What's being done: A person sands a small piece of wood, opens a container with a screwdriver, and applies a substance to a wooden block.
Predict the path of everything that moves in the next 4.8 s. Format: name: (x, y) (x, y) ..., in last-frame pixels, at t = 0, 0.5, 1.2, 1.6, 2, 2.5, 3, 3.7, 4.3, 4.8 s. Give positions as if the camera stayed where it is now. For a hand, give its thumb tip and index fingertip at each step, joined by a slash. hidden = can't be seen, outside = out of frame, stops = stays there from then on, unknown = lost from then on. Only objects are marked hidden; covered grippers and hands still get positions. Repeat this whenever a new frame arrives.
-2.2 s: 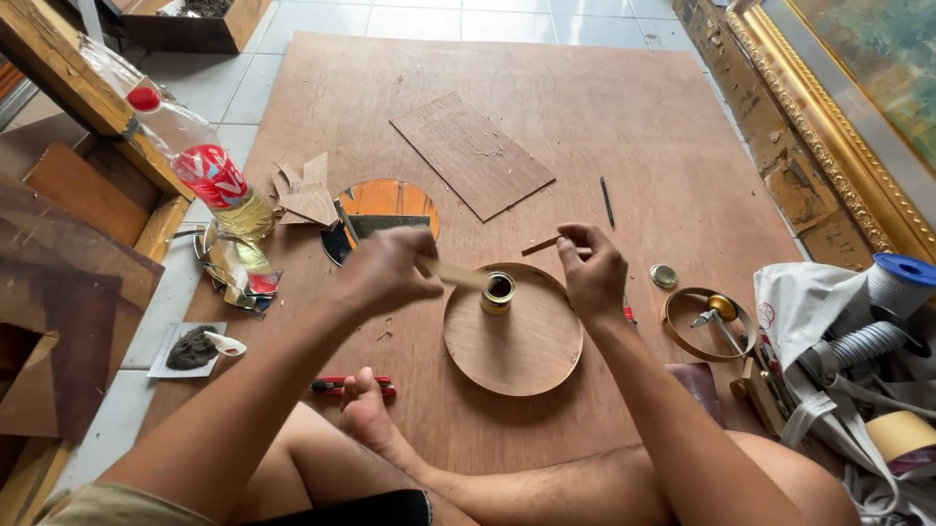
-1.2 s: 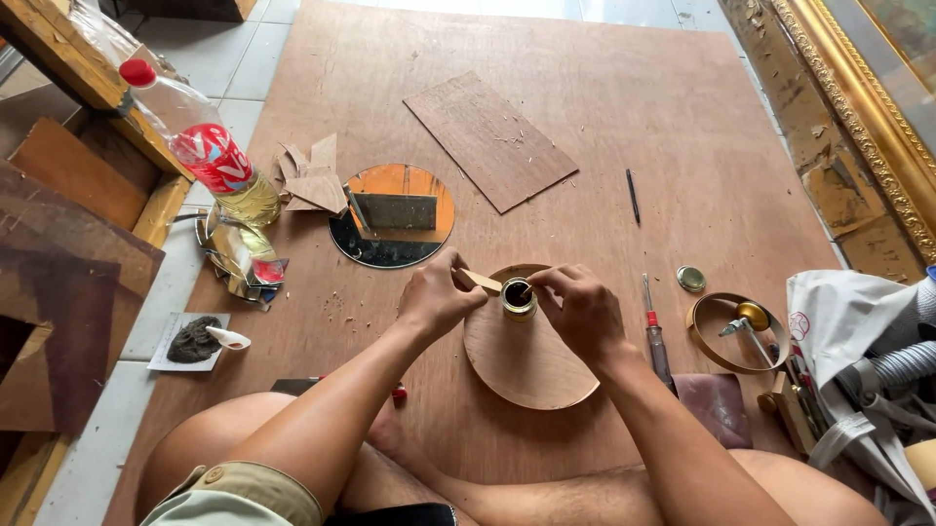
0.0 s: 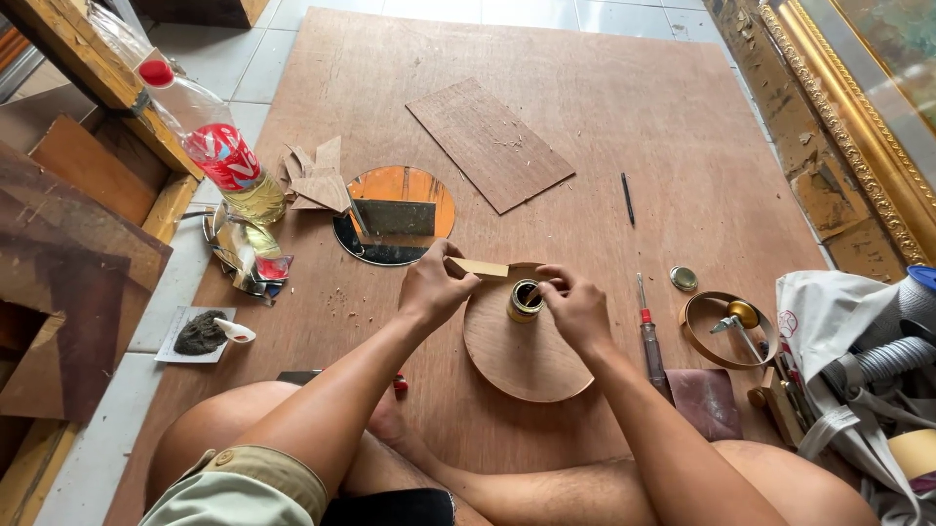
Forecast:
small pale wooden block: (478, 267) (478, 267) (479, 260) (488, 265) (496, 271) (500, 276) (516, 289) (512, 273) (509, 261) (509, 265)
thin wooden applicator stick: (538, 291) (543, 286) (559, 264) (574, 248) (575, 247) (574, 247) (567, 247) (539, 263) stops
left hand: (473, 279)/(465, 263) (466, 280)/(462, 264) (465, 274)/(460, 257) (476, 287)/(469, 266) (483, 295)/(475, 273) (489, 307)/(482, 282) (498, 320)/(495, 298) (507, 299)/(496, 280) (501, 289)/(489, 269) (502, 290)/(491, 270)
right hand: (539, 287)/(535, 271) (561, 278)/(554, 275) (583, 258)/(575, 252) (596, 243)/(588, 237) (596, 243)/(588, 236) (594, 242)/(586, 235) (586, 242)/(578, 234) (559, 267)/(557, 257) (547, 288)/(548, 272) (557, 282)/(557, 270)

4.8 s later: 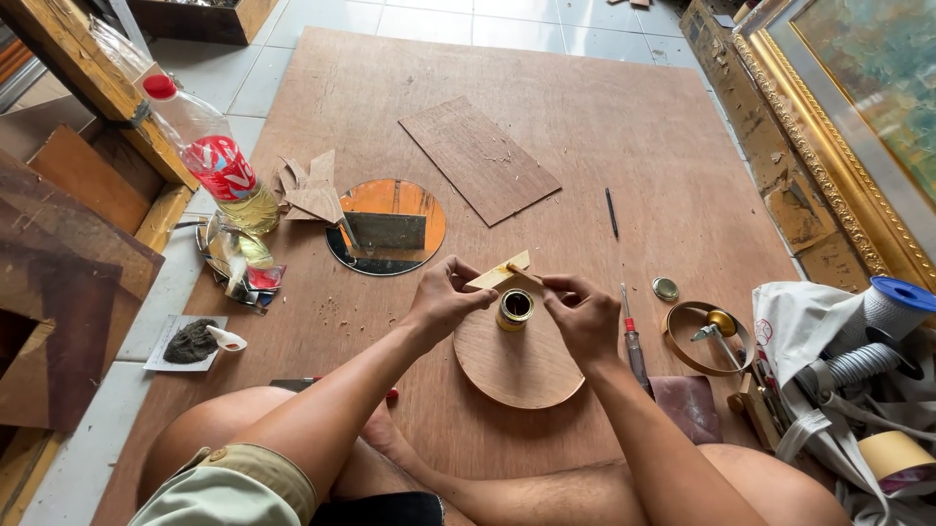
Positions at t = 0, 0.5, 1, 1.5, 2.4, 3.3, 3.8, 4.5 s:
thin wooden applicator stick: (526, 276) (515, 273) (493, 283) (494, 286) (499, 285) (520, 280) (497, 285) (498, 284)
right hand: (544, 290)/(545, 278) (532, 290)/(530, 282) (512, 304)/(509, 295) (518, 302)/(513, 295) (520, 301)/(517, 295) (532, 298)/(530, 290) (514, 304)/(512, 294) (516, 305)/(513, 297)

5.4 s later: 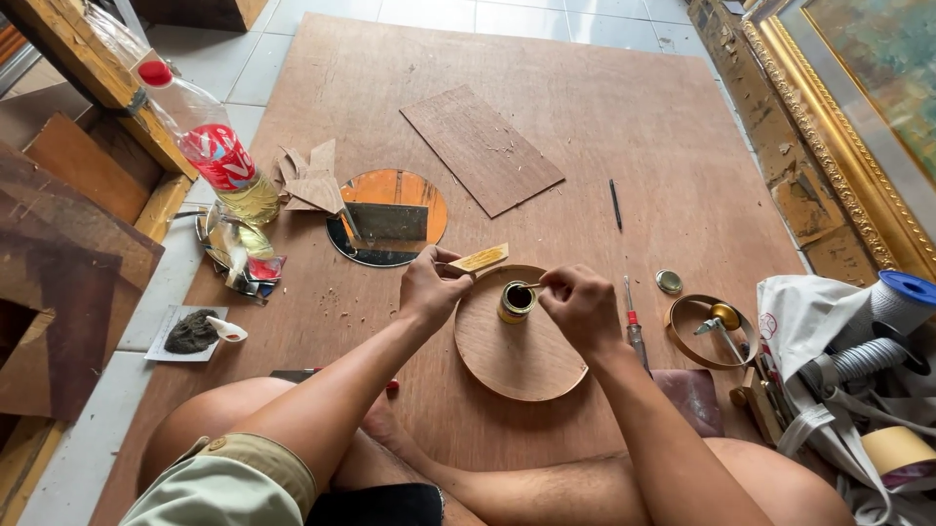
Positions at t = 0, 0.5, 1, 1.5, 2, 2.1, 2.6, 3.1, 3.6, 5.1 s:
small pale wooden block: (478, 260) (479, 260) (484, 266) (489, 271) (490, 265) (495, 271) (507, 282) (511, 279) (504, 263) (511, 271)
thin wooden applicator stick: (535, 286) (532, 295) (553, 262) (565, 246) (559, 250) (557, 250) (557, 250) (557, 253) (537, 266) (548, 269)
left hand: (470, 283)/(464, 262) (469, 282)/(463, 260) (473, 290)/(467, 267) (473, 295)/(470, 271) (474, 291)/(470, 267) (479, 298)/(474, 274) (486, 309)/(488, 287) (499, 306)/(494, 281) (495, 294)/(489, 267) (499, 299)/(496, 273)
right hand: (546, 288)/(541, 283) (544, 296)/(539, 290) (577, 264)/(572, 260) (591, 250)/(586, 244) (584, 254)/(579, 248) (582, 254)/(577, 248) (583, 252)/(576, 246) (583, 260)/(577, 253) (545, 279)/(551, 274) (555, 285)/(557, 282)

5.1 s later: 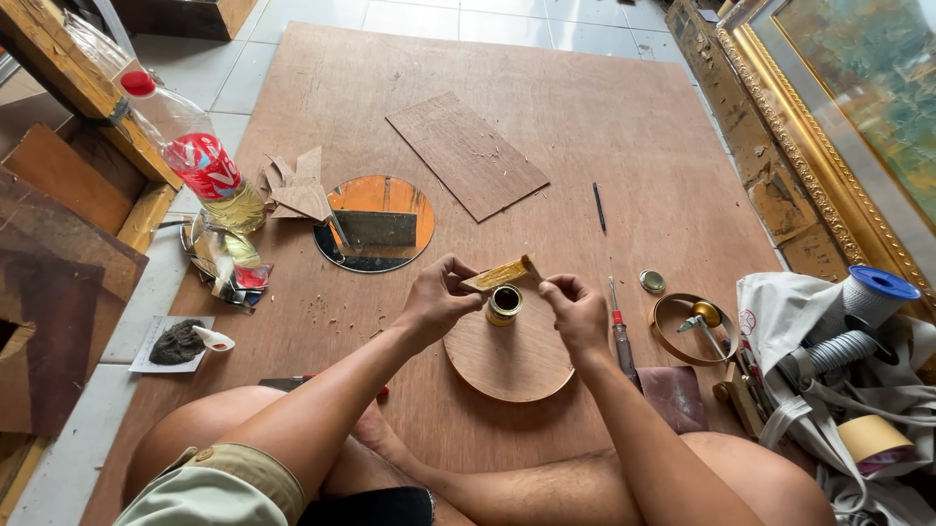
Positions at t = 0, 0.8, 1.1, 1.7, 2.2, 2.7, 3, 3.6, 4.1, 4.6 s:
thin wooden applicator stick: (534, 272) (521, 275) (531, 269) (530, 271) (508, 275) (489, 284) (487, 287) (482, 291) (503, 277) (523, 269)
right hand: (541, 287)/(543, 284) (529, 292)/(530, 290) (537, 284)/(535, 283) (537, 286)/(537, 285) (517, 290)/(519, 290) (502, 297)/(504, 293) (499, 300)/(502, 298) (493, 303)/(496, 299) (512, 288)/(514, 284) (530, 279)/(536, 277)

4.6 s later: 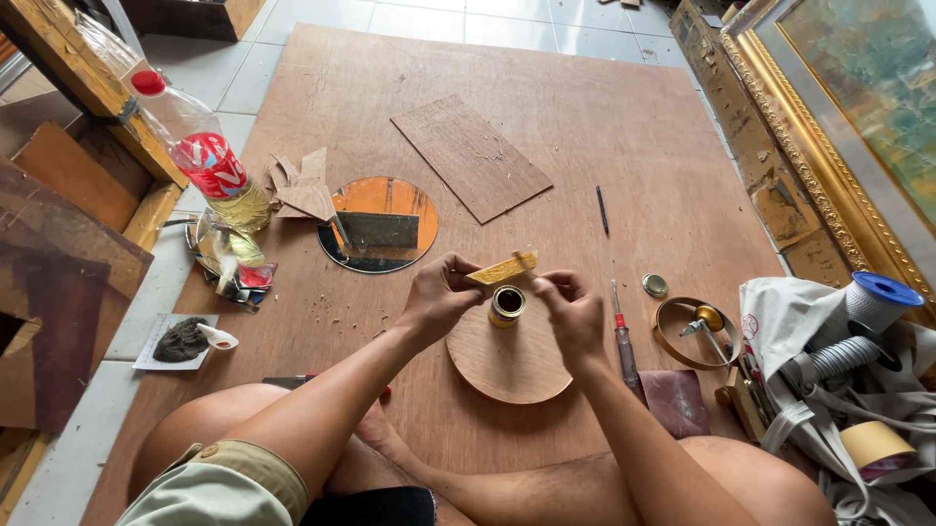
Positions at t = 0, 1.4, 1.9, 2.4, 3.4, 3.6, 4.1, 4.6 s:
thin wooden applicator stick: (526, 270) (538, 268) (523, 265) (519, 275) (494, 286) (502, 278) (498, 278) (492, 278)
right hand: (533, 281)/(539, 279) (544, 279)/(546, 275) (531, 279)/(533, 277) (532, 287)/(530, 285) (505, 296)/(506, 292) (516, 290)/(515, 286) (510, 289)/(511, 284) (502, 289)/(506, 284)

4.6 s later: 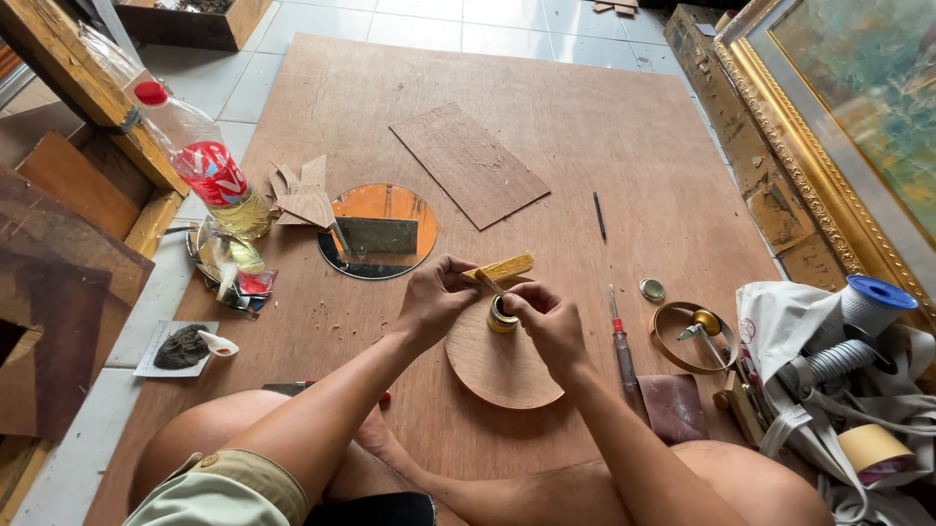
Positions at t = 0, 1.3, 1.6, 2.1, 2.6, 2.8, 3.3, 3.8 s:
small pale wooden block: (500, 269) (491, 263) (485, 269) (452, 253) (459, 254) (476, 272) (487, 285) (492, 297)
thin wooden applicator stick: (490, 283) (558, 264) (564, 286) (532, 305) (574, 278) (589, 269) (596, 252) (675, 256)
small open glue tin: (503, 314) (503, 314) (503, 314) (505, 313) (545, 272) (572, 268) (570, 259) (579, 261)
left hand: (485, 292)/(482, 266) (481, 276)/(469, 265) (477, 275)/(468, 275) (452, 262)/(436, 258) (456, 265)/(439, 258) (472, 286)/(457, 271) (480, 304)/(468, 282) (486, 310)/(478, 290)
right hand: (500, 294)/(504, 289) (560, 281)/(560, 270) (560, 295)/(566, 298) (498, 334)/(516, 288) (524, 288)/(550, 268) (554, 276)/(584, 258) (567, 270)/(599, 247) (655, 283)/(657, 258)

